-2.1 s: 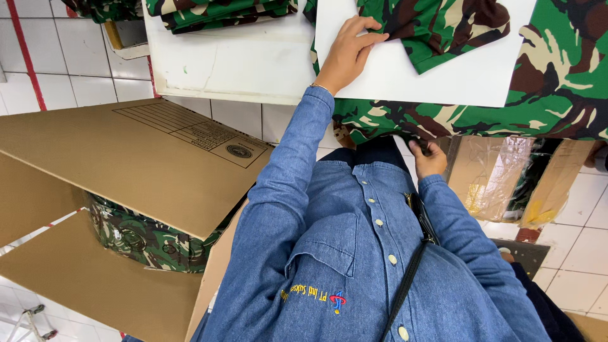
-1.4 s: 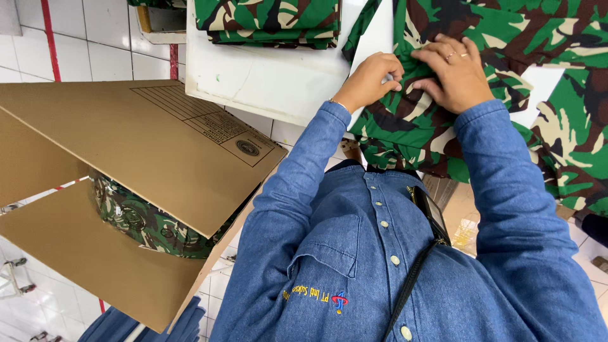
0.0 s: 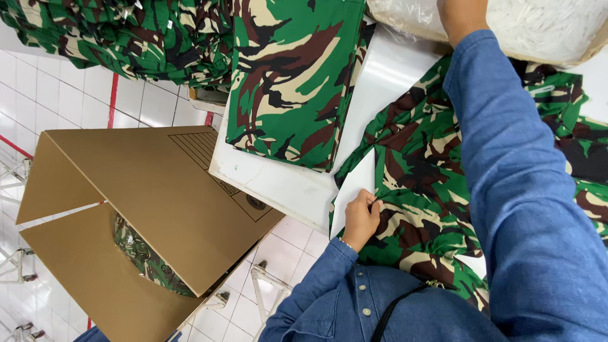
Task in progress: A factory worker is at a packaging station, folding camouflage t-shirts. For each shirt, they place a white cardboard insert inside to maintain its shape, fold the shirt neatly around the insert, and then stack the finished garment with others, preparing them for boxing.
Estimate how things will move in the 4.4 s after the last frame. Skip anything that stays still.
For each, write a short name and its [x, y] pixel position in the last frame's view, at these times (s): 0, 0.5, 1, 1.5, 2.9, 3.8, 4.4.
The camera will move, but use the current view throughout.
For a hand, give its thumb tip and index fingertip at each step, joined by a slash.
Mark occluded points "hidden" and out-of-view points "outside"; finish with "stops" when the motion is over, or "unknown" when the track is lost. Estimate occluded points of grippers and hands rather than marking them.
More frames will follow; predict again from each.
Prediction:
camouflage t-shirt: [427, 209] [445, 225] [448, 228] [442, 251] [492, 281] [477, 256] [438, 227]
white cardboard insert: [356, 185] [354, 177] [353, 170] [343, 185] stops
left hand: [380, 206]/[373, 206] [374, 200]/[365, 191] [375, 198]/[360, 187] [377, 208]/[377, 197] [443, 218]/[453, 224] [457, 264]/[459, 239] [375, 250]/[366, 242]

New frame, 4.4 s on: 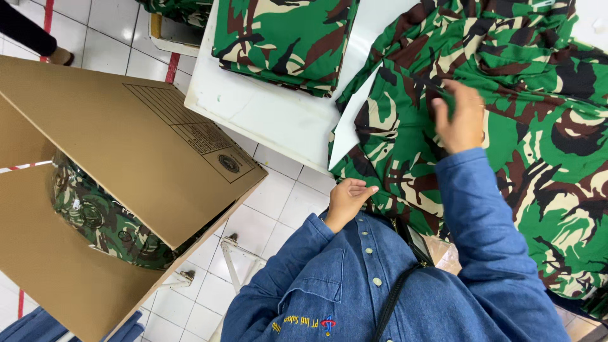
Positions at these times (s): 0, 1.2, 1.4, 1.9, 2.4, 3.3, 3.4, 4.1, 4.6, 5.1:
camouflage t-shirt: [447, 161] [450, 162] [466, 163] [471, 160] [477, 178] [473, 190] [475, 184] [473, 184] [471, 179] [471, 179]
white cardboard insert: [350, 119] [412, 113] [415, 111] [422, 103] [430, 95] [510, 115] [514, 113] [510, 114] [488, 105] [500, 109]
left hand: [378, 194]/[365, 189] [426, 248]/[416, 217] [432, 260]/[426, 233] [440, 274]/[438, 250] [429, 199]/[400, 174] [444, 169]/[436, 138] [456, 160]/[464, 132] [434, 118]/[435, 104] [447, 114]/[450, 114] [464, 122]/[459, 114]
right hand: [436, 103]/[443, 82] [527, 150]/[544, 162] [487, 165]/[507, 170] [506, 188]/[523, 184] [549, 158]/[580, 137] [517, 206]/[540, 201] [536, 172]/[550, 167] [526, 152]/[553, 134] outside [516, 27]/[518, 28]

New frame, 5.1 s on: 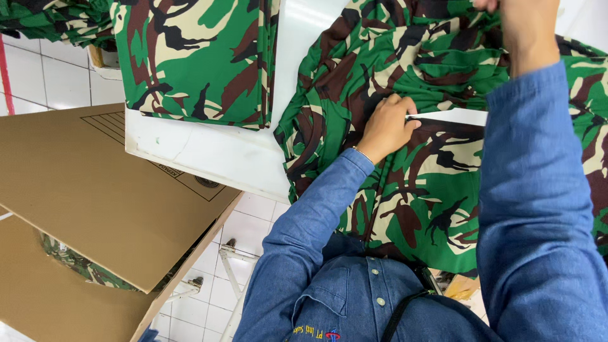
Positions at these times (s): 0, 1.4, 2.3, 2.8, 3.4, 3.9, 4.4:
camouflage t-shirt: [432, 190] [427, 191] [426, 190] [432, 189] [433, 187] [420, 192] [418, 194]
white cardboard insert: [451, 116] [448, 110] [482, 115] [436, 108] [459, 109] [413, 109] [409, 109]
small clear plastic clip: hidden [448, 57] [408, 111] [407, 116] stops
small clear plastic clip: hidden hidden hidden hidden [530, 53] [503, 118] [495, 119]
left hand: [420, 128]/[413, 119] [406, 117]/[405, 113] [401, 117]/[406, 111] [403, 113]/[402, 116] [416, 111]/[417, 94] [483, 132]/[482, 119] [483, 129]/[483, 130]
right hand: [453, 24]/[454, 28] [435, 64]/[445, 59] [410, 106]/[412, 100] unknown

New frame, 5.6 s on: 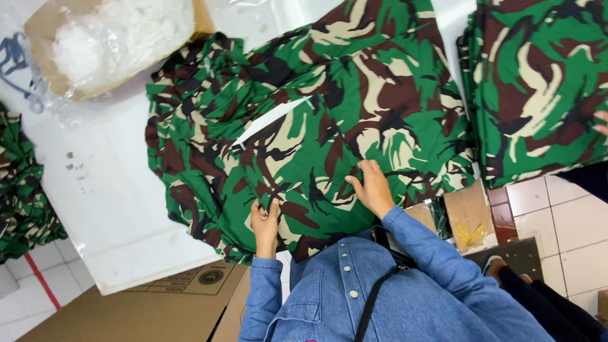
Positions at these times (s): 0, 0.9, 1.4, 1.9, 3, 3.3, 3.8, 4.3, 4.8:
camouflage t-shirt: [306, 181] [504, 92] [529, 77] [424, 100] [83, 161] [157, 216] [146, 210] [133, 198] [137, 202]
white cardboard insert: [271, 119] outside outside [375, 17] outside [81, 161] [64, 157] [44, 154] [56, 150]
small clear plastic clip: [241, 145] [465, 23] [468, 10] [320, 78] outside [50, 197] [33, 192] [15, 192] [14, 189]
small clear plastic clip: [310, 104] outside outside hidden [14, 72] [118, 140] [102, 133] [82, 133] [99, 127]
stack of folded camouflage shirts: [541, 85] [505, 102] [527, 87] [423, 108] [79, 163] [163, 210] [152, 206] [137, 198] [143, 202]
purple thread snips with blue cord: [17, 62] [17, 62] [17, 62] [17, 62] [17, 62] [17, 62] [25, 77] [198, 208] [170, 203]
left hand: [275, 208]/[263, 204] [475, 108]/[466, 103] [490, 84]/[486, 89] [378, 144]/[384, 134] [31, 183]/[45, 181] [98, 223]/[108, 216] [84, 223]/[101, 215] [75, 218]/[84, 212] [91, 223]/[83, 212]
right hand: [347, 185]/[358, 172] [565, 95]/[566, 93] [569, 75]/[570, 67] unknown

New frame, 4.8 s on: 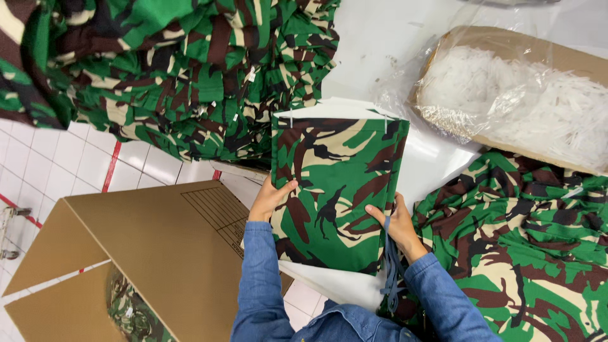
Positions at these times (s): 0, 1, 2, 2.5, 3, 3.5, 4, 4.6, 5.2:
camouflage t-shirt: [333, 193] [349, 88] stops
white cardboard insert: [333, 110] hidden hidden hidden hidden hidden hidden [548, 73] [548, 73]
stack of folded camouflage shirts: [337, 198] [345, 99] stops
purple thread snips with blue cord: [391, 242] [422, 219] [437, 155] [453, 178] stops
camouflage t-shirt: [523, 276] [523, 276] [523, 276] [525, 321] [538, 326] outside outside outside outside
left hand: [297, 185]/[290, 165] [401, 252]/[399, 196] [436, 176]/[436, 149] [392, 290]/[385, 279] [370, 281]/[365, 283] [404, 305]/[386, 289] [362, 307]/[356, 306] [445, 208]/[429, 203] [529, 259]/[536, 244]
right hand: [365, 208]/[382, 194] [400, 213]/[402, 207] outside outside outside outside outside outside unknown

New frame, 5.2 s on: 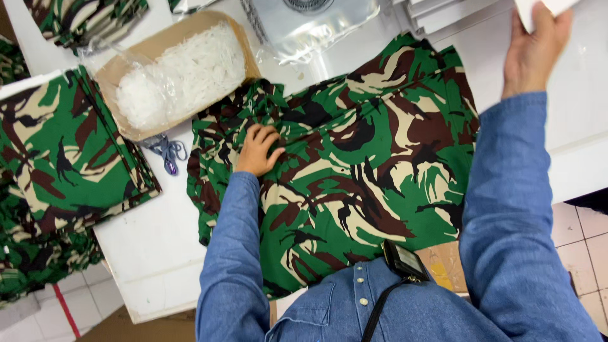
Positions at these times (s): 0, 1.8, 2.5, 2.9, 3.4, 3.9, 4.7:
camouflage t-shirt: [347, 190] [228, 317] stops
white cardboard insert: hidden [357, 132] [284, 205] [281, 205] [282, 204] [285, 201] [277, 218]
left hand: [285, 149]/[281, 136] [228, 271]/[221, 276] [217, 227]/[218, 227] [214, 226]/[215, 226] [220, 225]/[218, 223] [255, 208]/[232, 202] [256, 211]/[231, 204]

